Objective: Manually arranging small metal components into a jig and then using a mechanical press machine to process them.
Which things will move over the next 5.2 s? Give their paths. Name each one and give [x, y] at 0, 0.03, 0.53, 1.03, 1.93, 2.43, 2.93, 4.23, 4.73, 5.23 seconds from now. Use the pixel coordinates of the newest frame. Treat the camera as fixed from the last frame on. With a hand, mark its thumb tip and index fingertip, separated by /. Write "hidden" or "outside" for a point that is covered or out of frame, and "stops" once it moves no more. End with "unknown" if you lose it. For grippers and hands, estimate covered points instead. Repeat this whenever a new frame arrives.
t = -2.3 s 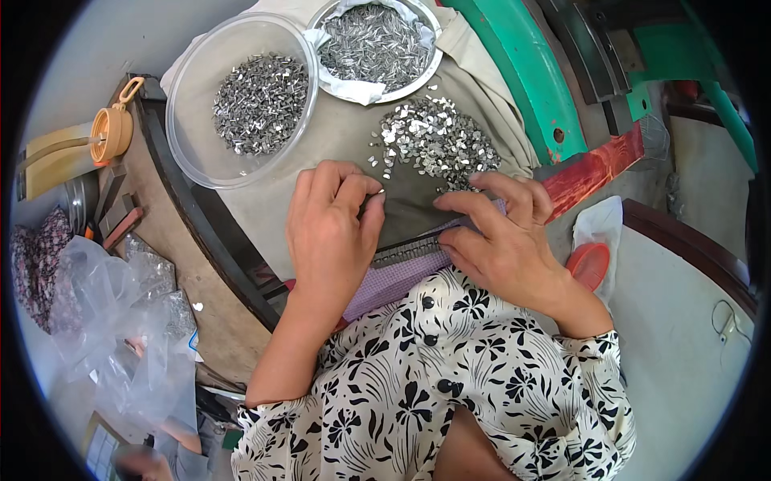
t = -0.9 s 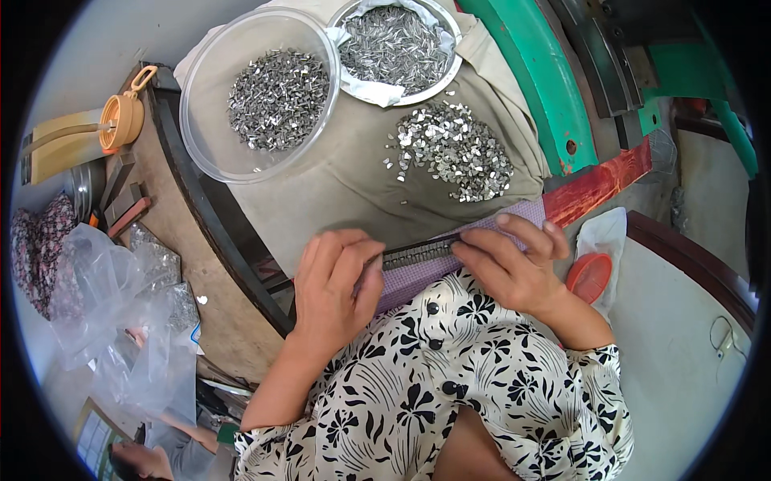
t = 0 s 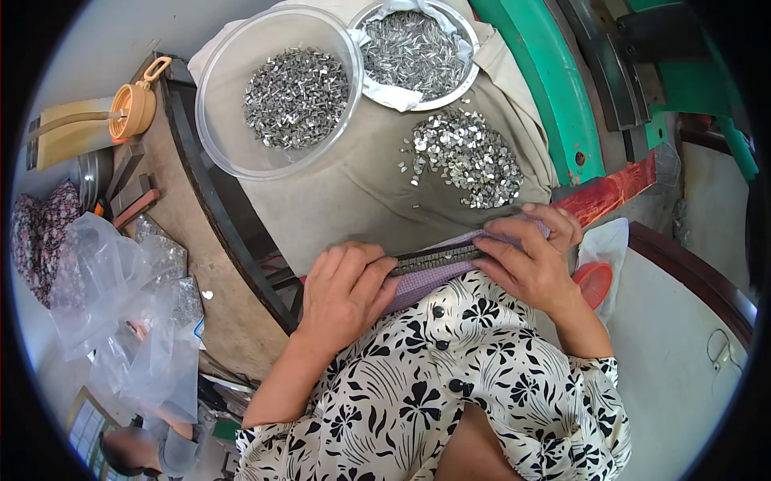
dark slotted metal jig bar: [435, 257] [434, 256] [411, 237] [419, 239] [430, 242] stops
pinch of thin metal pins: hidden hidden hidden hidden [406, 88] [429, 49] [435, 34] [464, 74] [436, 209] [413, 224]
left hand: [387, 282]/[388, 263] [384, 281]/[384, 262] [370, 263]/[364, 238] [392, 262]/[390, 239] [399, 217]/[400, 202] [427, 88]/[405, 49] [422, 51]/[416, 45] [423, 109]/[429, 90] [377, 260]/[372, 236] [393, 262]/[385, 241]
right hand: [479, 262]/[483, 240] [478, 261]/[483, 239] [457, 251]/[454, 237] [445, 244]/[438, 236] [416, 93]/[415, 83] [428, 56]/[421, 56] [442, 30]/[419, 35] [471, 76]/[465, 77] [451, 214]/[452, 206] [426, 228]/[427, 219]

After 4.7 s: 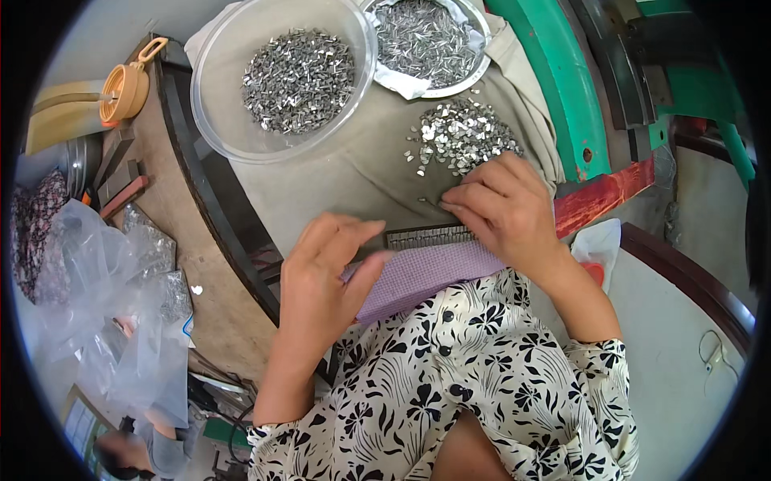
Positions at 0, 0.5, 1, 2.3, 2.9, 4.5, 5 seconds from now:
pinch of thin metal pins: [440, 202] [416, 217] [400, 231] [399, 235] [416, 228] [463, 220] [464, 214]
left hand: [378, 254]/[373, 229] [393, 257]/[386, 234] [395, 256]/[384, 240] [394, 255]/[384, 239] [394, 257]/[385, 239] [384, 256]/[377, 236] [388, 257]/[378, 238]
right hand: [455, 208]/[457, 199] [430, 221]/[432, 212] [412, 235]/[414, 222] [415, 235]/[417, 223] [429, 234]/[435, 224] [475, 229]/[476, 216] [479, 223]/[479, 209]

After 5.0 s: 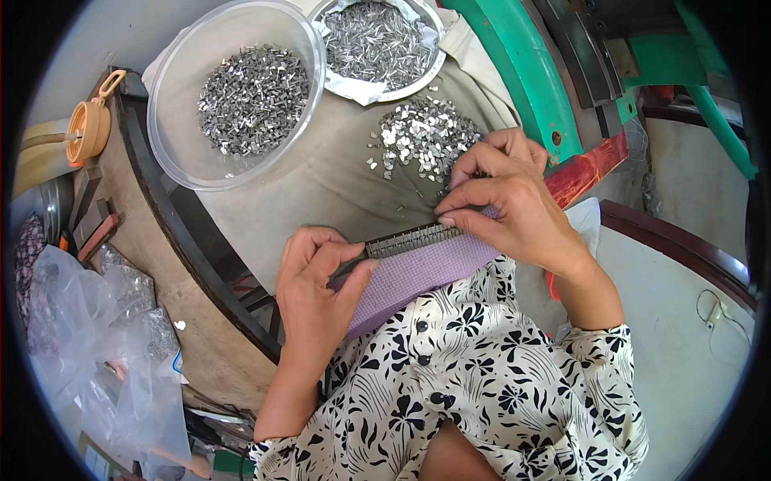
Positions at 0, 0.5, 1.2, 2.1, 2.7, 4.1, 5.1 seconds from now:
pinch of thin metal pins: [436, 215] [419, 191] [445, 220] hidden hidden hidden hidden
right hand: [453, 223]/[451, 208] [437, 197]/[436, 188] [461, 227]/[460, 214] [421, 239]/[419, 223] [400, 243]/[402, 229] [488, 189]/[490, 181] [537, 208]/[544, 192]

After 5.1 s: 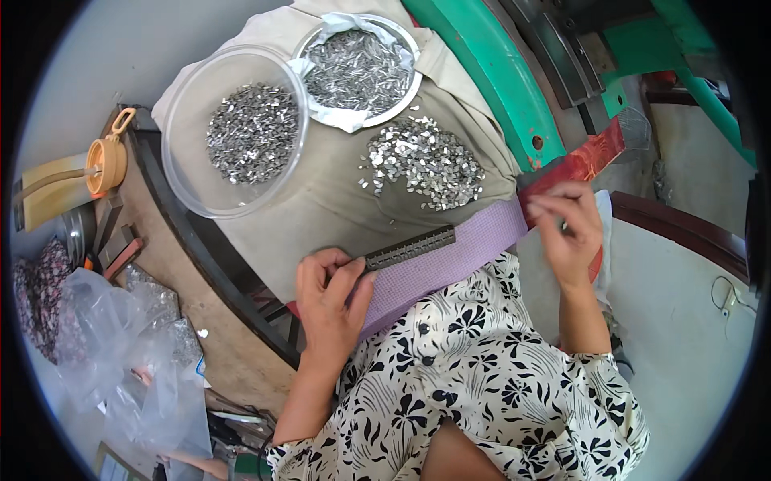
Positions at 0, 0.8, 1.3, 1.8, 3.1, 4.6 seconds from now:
right hand: [528, 210]/[533, 194] [463, 250]/[459, 240] [434, 260]/[425, 252] [440, 262]/[431, 253] [547, 189]/[556, 160] [531, 208]/[539, 193]

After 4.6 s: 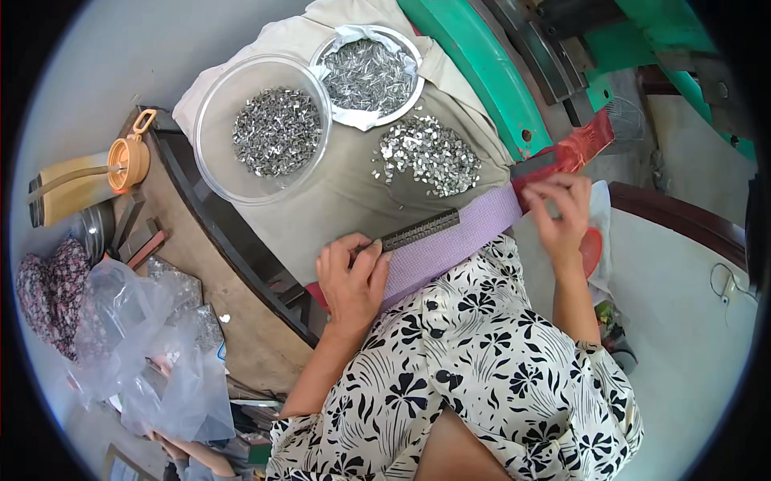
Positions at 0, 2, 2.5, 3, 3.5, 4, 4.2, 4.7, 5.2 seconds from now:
flat gray metal cover plate: [534, 164] [534, 164] [534, 164] [534, 164] [531, 167] [534, 176] [556, 189] [445, 219] [412, 231]
right hand: [525, 195]/[531, 181] [435, 196]/[428, 188] [441, 243]/[437, 232] [442, 245]/[432, 234] [537, 193]/[542, 165] [548, 191]/[552, 171] [561, 202]/[565, 184] [476, 222]/[476, 200] [445, 236]/[440, 216]

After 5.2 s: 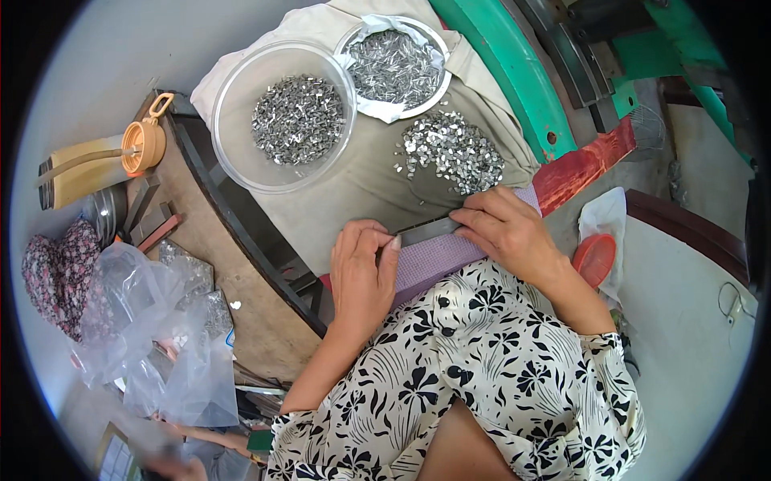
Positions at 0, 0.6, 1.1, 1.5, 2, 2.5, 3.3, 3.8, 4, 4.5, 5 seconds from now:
dark slotted metal jig bar: [430, 234] [434, 232] [437, 236] [599, 139] [614, 137] [592, 97] [576, 79] [562, 77] [554, 71] [553, 53] [553, 60]
flat gray metal cover plate: [430, 228] [435, 224] [443, 231] [604, 136] [619, 135] [596, 94] [578, 76] [563, 74] [555, 68] [554, 50] [554, 57]
left hand: [395, 243]/[384, 243] [401, 250]/[389, 243] [394, 258]/[396, 238] [543, 108]/[558, 93] [581, 84]/[579, 81] [563, 116]/[593, 91] [556, 116]/[563, 44] [561, 113]/[538, 27] [557, 104]/[536, 24] [553, 75]/[532, 1] [556, 77]/[529, 1]
right hand: [463, 234]/[459, 214] [473, 231]/[474, 208] [468, 241]/[468, 221] [601, 167]/[618, 154] [608, 162]/[621, 155] [582, 121]/[595, 107] [637, 83]/[635, 67] unknown

